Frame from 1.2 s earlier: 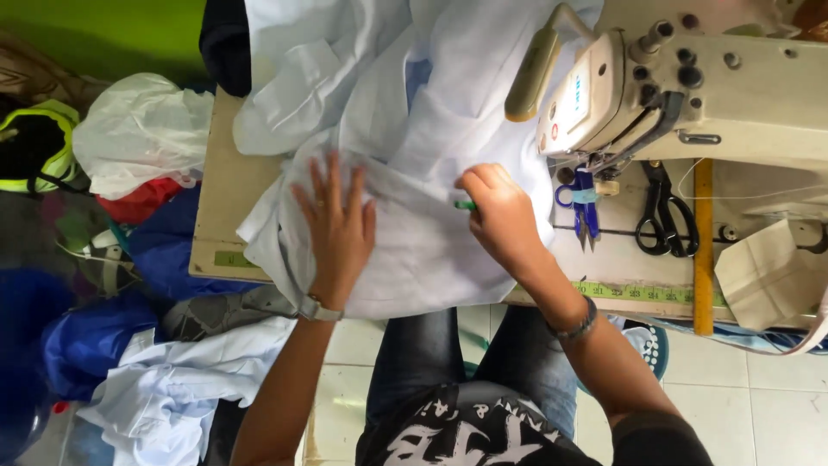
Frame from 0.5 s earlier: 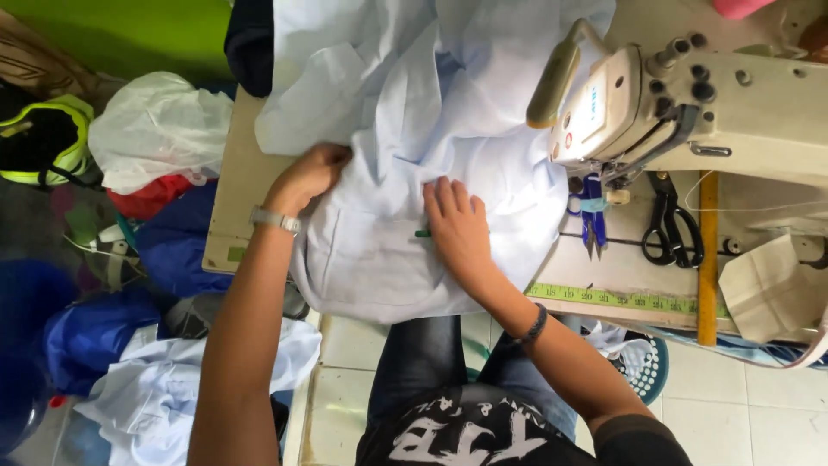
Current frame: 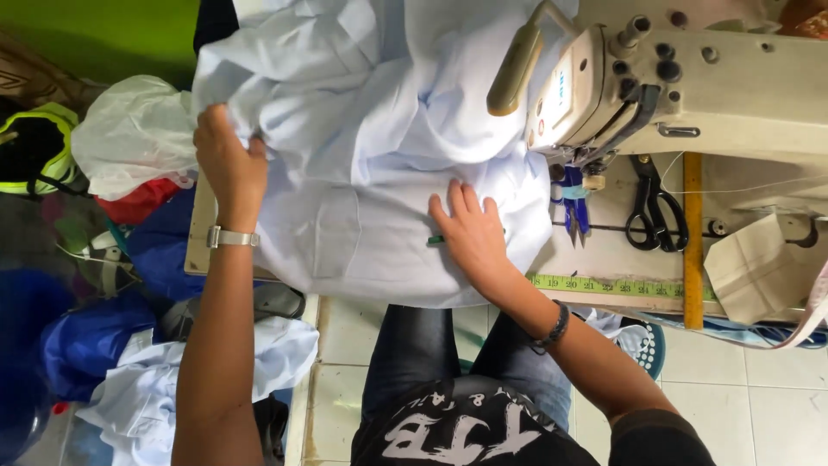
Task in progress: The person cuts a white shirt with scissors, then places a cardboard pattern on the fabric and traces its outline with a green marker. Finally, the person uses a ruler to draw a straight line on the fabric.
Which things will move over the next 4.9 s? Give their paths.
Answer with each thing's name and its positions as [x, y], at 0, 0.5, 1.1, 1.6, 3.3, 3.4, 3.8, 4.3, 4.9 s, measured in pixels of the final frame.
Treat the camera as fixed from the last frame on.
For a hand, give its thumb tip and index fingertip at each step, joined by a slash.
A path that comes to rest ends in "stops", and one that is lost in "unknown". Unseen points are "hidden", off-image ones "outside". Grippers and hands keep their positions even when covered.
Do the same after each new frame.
green marker: [436, 239] [408, 128] [451, 221] [473, 265] hidden hidden [467, 332] [491, 242] [421, 167]
yellow ruler: [693, 241] [693, 241] [693, 241] [693, 241] [740, 349] [684, 333] [420, 257] [404, 255] [404, 248]
left hand: [258, 139]/[218, 102] [425, 245]/[417, 203] [425, 174]/[427, 142] [431, 184]/[420, 142] [380, 197]/[388, 176] [375, 190]/[384, 166] [359, 166]/[371, 146] [393, 196]/[389, 168] [395, 196]/[392, 167]
right hand: [447, 212]/[435, 199] [419, 132]/[407, 125] [466, 203]/[448, 174] [488, 244]/[470, 223] [780, 416]/[780, 409] unknown

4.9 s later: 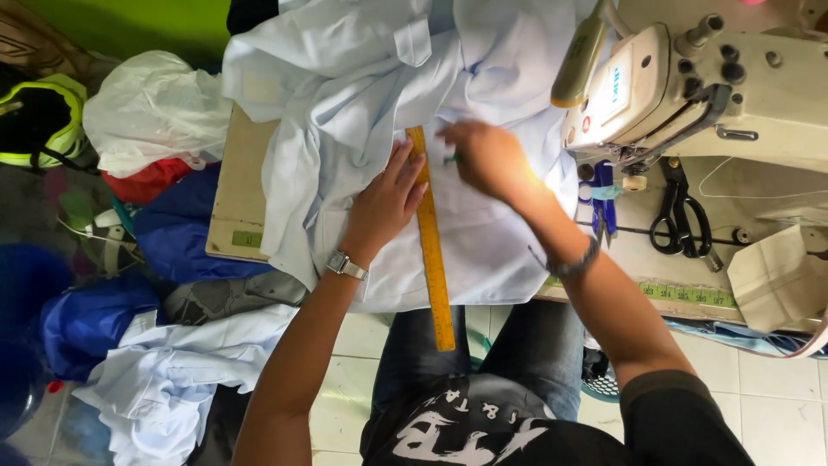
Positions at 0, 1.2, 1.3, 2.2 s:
green marker: [453, 159] [457, 299] [457, 298] [436, 311]
right hand: [462, 159]/[447, 143] [471, 280]/[443, 244] [471, 281]/[444, 244] [453, 285]/[413, 263]

